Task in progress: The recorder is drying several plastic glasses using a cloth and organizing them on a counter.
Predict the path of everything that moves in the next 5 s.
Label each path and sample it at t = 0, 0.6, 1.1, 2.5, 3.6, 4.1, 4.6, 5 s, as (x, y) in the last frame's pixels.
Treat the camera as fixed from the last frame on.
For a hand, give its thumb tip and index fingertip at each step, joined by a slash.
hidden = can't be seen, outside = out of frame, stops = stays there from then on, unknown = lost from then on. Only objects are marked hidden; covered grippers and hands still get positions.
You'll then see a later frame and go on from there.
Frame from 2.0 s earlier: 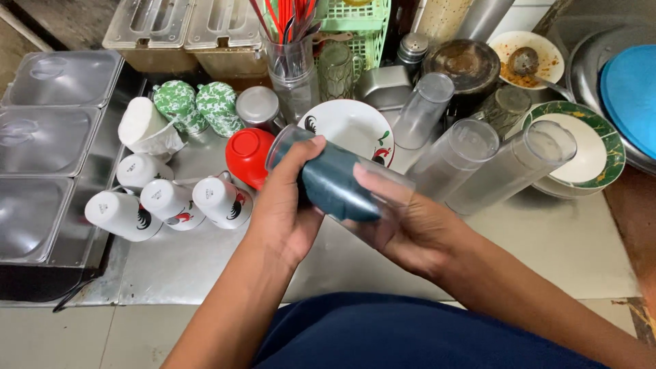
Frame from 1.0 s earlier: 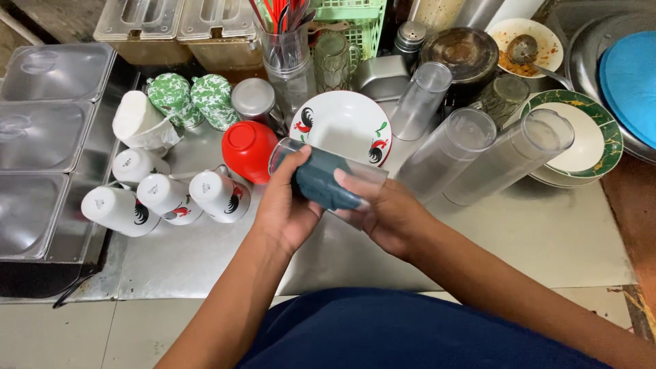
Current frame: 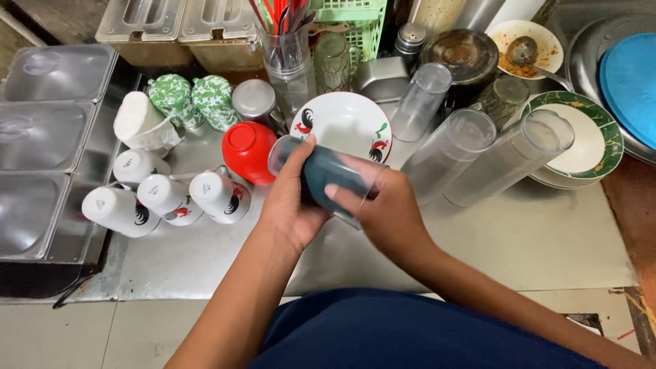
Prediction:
clear plastic glass: (324, 179) (329, 186) (328, 185) (316, 173) (318, 183) (334, 202) (338, 194) (341, 191)
dark teal cloth: (330, 180) (333, 189) (332, 184) (320, 174) (319, 184) (335, 201) (334, 193) (336, 188)
left hand: (308, 139)/(323, 149) (310, 158)/(316, 159) (308, 149)/(319, 154) (299, 140)/(312, 146) (298, 155)/(308, 159) (306, 165)/(322, 174) (312, 162)/(322, 160) (324, 161)/(343, 169)
right hand: (332, 190)/(331, 158) (349, 186)/(340, 177) (337, 204)/(335, 166) (332, 180)/(325, 156) (338, 182)/(328, 171) (348, 202)/(340, 189) (356, 192)/(350, 180) (351, 196)/(345, 180)

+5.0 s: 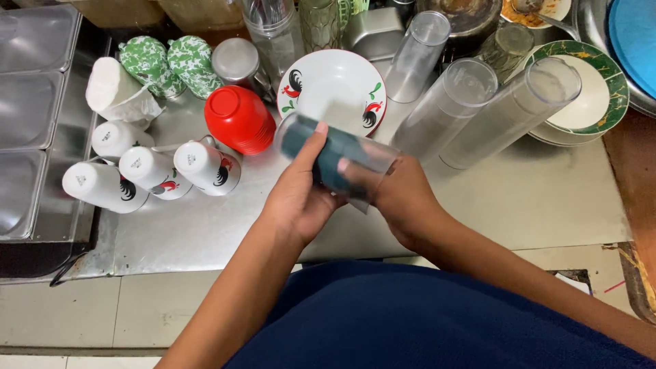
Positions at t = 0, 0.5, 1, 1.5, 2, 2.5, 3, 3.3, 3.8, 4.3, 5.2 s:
clear plastic glass: (334, 159) (251, 163) (323, 199) (320, 203) (321, 206) (315, 204) (327, 228) (319, 223) (321, 226) (309, 214) (344, 188)
dark teal cloth: (328, 156) (369, 171) (331, 153) (324, 165) (317, 164) (341, 139) (338, 162) (321, 187) (326, 163) (319, 141) (355, 118)
left hand: (314, 127)/(335, 136) (224, 130)/(261, 138) (297, 146)/(324, 156) (286, 149)/(328, 155) (296, 156)/(335, 159) (281, 148)/(325, 164) (307, 182)/(340, 193) (302, 168)/(337, 177) (288, 170)/(326, 185) (291, 157)/(326, 179) (321, 138)/(353, 154)
right hand: (345, 164)/(337, 148) (404, 153)/(375, 149) (339, 161)/(340, 125) (326, 173)/(321, 143) (317, 180)/(329, 135) (331, 163)/(335, 133) (328, 187)/(340, 155) (317, 204)/(325, 160) (314, 190)/(324, 153) (310, 169)/(321, 134) (348, 143)/(354, 110)

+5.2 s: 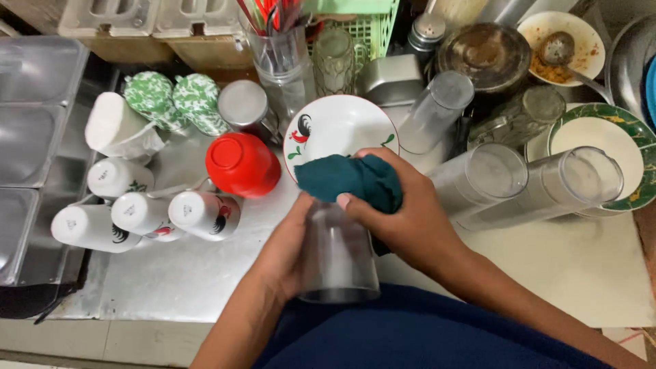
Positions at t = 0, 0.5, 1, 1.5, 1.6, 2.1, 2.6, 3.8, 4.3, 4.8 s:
clear plastic glass: (337, 244) (339, 222) (337, 222) (338, 234) (348, 232) (336, 227) (328, 222) (333, 233) (320, 261) (335, 258)
dark teal cloth: (352, 181) (344, 189) (338, 227) (350, 177) (359, 161) (336, 229) (331, 240) (325, 241) (373, 189) (380, 181)
left hand: (316, 187)/(350, 205) (313, 163)/(354, 176) (308, 168)/(353, 188) (311, 174)/(349, 185) (308, 171)/(351, 183) (310, 179)/(343, 196) (302, 177)/(344, 193) (305, 186)/(348, 196) (353, 267)/(341, 214) (369, 277)/(350, 213)
right hand: (342, 211)/(351, 170) (346, 208)/(354, 156) (343, 238)/(344, 186) (341, 210)/(346, 163) (348, 197)/(356, 152) (340, 245)/(341, 187) (336, 255)/(332, 193) (332, 256)/(329, 196) (368, 179)/(357, 184) (378, 182)/(368, 174)

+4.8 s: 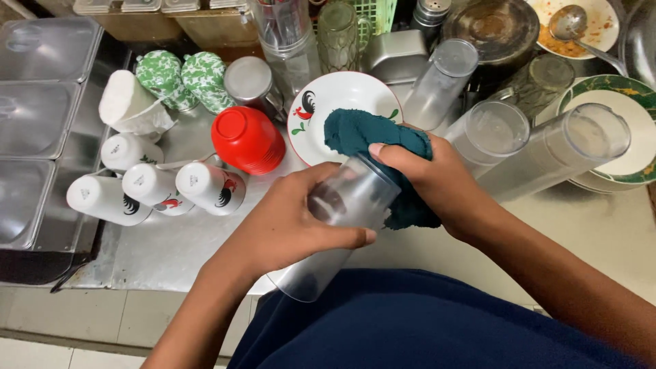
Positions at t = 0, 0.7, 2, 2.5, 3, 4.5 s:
clear plastic glass: (334, 225) (317, 255) (290, 277) (315, 233) (331, 235) (314, 219)
dark teal cloth: (379, 152) (363, 177) (285, 242) (311, 213) (314, 214) (297, 227)
left hand: (366, 240)/(351, 185) (350, 261)/(338, 206) (253, 231)/(299, 235) (284, 201)/(320, 202) (310, 205)/(330, 207) (282, 173)/(332, 197)
right hand: (376, 150)/(369, 146) (355, 179)/(350, 178) (280, 274)/(295, 227) (320, 246)/(319, 189) (318, 242)/(315, 184) (304, 246)/(301, 192)

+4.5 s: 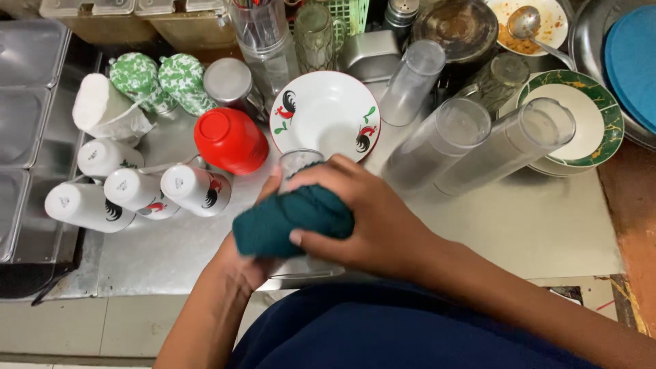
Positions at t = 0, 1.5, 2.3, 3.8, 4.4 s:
clear plastic glass: (304, 215) (292, 242) (287, 264) (390, 252) (559, 161)
dark teal cloth: (293, 219) (287, 241) (298, 221) (349, 237) (349, 237)
left hand: (271, 172)/(320, 193) (264, 199)/(311, 212) (251, 210)/(296, 213) (362, 235)/(368, 202) (350, 225)/(357, 214)
right hand: (301, 237)/(295, 186) (293, 272)/(293, 218) (297, 260)/(300, 217) (379, 272)/(377, 208) (506, 188)/(555, 115)

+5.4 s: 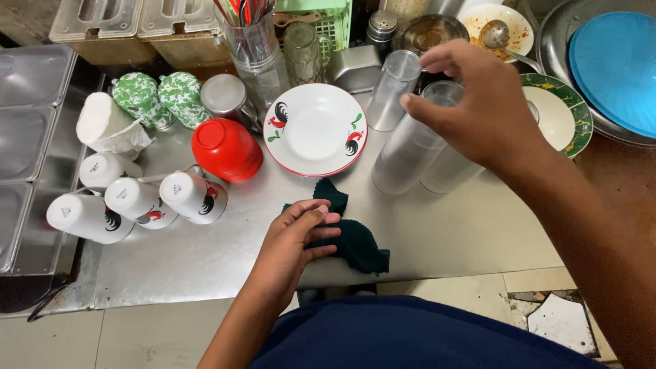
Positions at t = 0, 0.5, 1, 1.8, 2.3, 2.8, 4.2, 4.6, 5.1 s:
dark teal cloth: (346, 234) (346, 234) (346, 234) (346, 234) (346, 234) (321, 224) (346, 181) (336, 206) (293, 193)
clear plastic glass: (392, 90) (392, 90) (401, 95) (420, 26) (264, 204) (261, 244) (254, 204) (273, 200) (248, 195)
left hand: (321, 207)/(329, 204) (313, 210)/(324, 209) (267, 214)/(283, 212) (266, 209)/(281, 206) (232, 208)/(261, 200) (221, 241)/(268, 241) (196, 216)/(234, 203) (216, 189)/(239, 184) (213, 176)/(256, 165)
right hand: (408, 105)/(430, 61) (405, 102)/(413, 100) (407, 91)/(409, 66) (449, 22)/outside (295, 263)/(311, 211) (336, 264)/(316, 226) (358, 163)/(342, 159) (318, 208)/(301, 195) (298, 221)/(304, 154)

